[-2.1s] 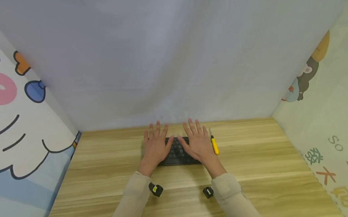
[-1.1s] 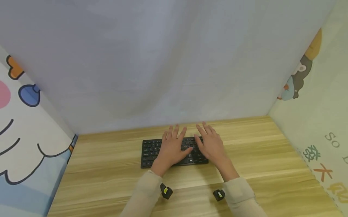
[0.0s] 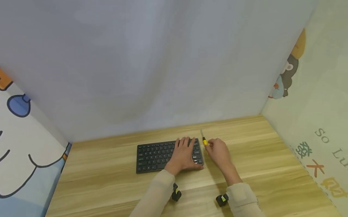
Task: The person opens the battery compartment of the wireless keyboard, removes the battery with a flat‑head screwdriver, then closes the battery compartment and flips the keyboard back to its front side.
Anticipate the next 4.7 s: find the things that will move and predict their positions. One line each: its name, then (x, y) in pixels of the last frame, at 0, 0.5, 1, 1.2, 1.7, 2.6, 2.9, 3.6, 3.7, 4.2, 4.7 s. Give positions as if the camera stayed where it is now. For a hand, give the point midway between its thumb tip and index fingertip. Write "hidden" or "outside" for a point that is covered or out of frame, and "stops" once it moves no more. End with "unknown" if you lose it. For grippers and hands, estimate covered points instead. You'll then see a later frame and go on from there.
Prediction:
black wireless keyboard: (170, 156) (170, 156) (168, 154) (169, 153) (166, 145) (158, 139) (153, 138) stops
left hand: (195, 149) (196, 148) (195, 145) (195, 143) (191, 133) (174, 122) (166, 119) (154, 117) (153, 117) (150, 118) (149, 118)
right hand: (203, 142) (204, 143) (203, 143) (203, 143) (202, 142) (202, 143) (202, 144) (201, 143) (201, 143) (199, 139) (175, 145)

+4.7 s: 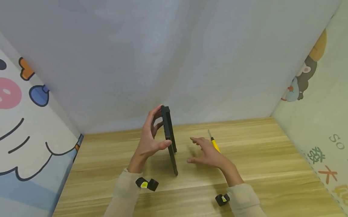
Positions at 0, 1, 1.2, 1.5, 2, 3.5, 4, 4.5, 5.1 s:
black wireless keyboard: (170, 141) (170, 139) (170, 138) (167, 137) (166, 139) (166, 146) (167, 150) stops
left hand: (165, 120) (161, 116) (157, 115) (149, 115) (143, 120) (138, 142) (140, 147) (141, 149) (140, 152)
right hand: (186, 146) (174, 156) (176, 156) (180, 154) (184, 151) (189, 144) (189, 145) stops

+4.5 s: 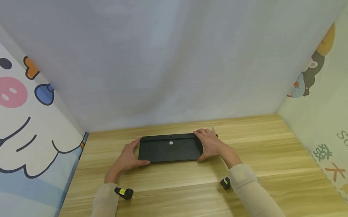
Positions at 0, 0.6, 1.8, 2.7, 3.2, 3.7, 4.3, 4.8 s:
left hand: (145, 147) (145, 150) (152, 142) (170, 139) stops
right hand: (191, 144) (191, 144) (190, 135) (187, 136) stops

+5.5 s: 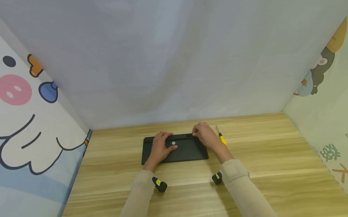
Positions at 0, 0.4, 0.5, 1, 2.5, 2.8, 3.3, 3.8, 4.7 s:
black battery cover: (191, 135) (192, 134) (193, 133) (197, 129) (201, 129) stops
right hand: (190, 133) (191, 133) (191, 132) (196, 129) (199, 129) (201, 127) (208, 128) (216, 133) (217, 137)

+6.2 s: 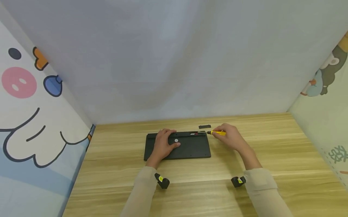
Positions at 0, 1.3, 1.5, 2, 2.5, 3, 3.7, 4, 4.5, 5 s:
yellow-handled screwdriver: (214, 133) (205, 126) (207, 126) (211, 128) (213, 132) (210, 129) (212, 129) stops
right hand: (208, 132) (200, 127) (201, 128) (204, 130) stops

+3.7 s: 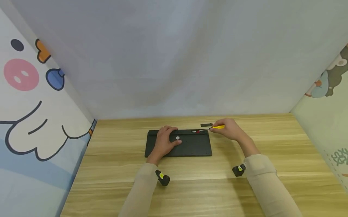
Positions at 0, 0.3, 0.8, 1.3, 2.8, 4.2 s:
yellow-handled screwdriver: (214, 128) (215, 128) (216, 129) (215, 130) (220, 130) (233, 138)
right hand: (206, 128) (207, 129) (208, 129) (207, 130) (212, 130) (226, 136)

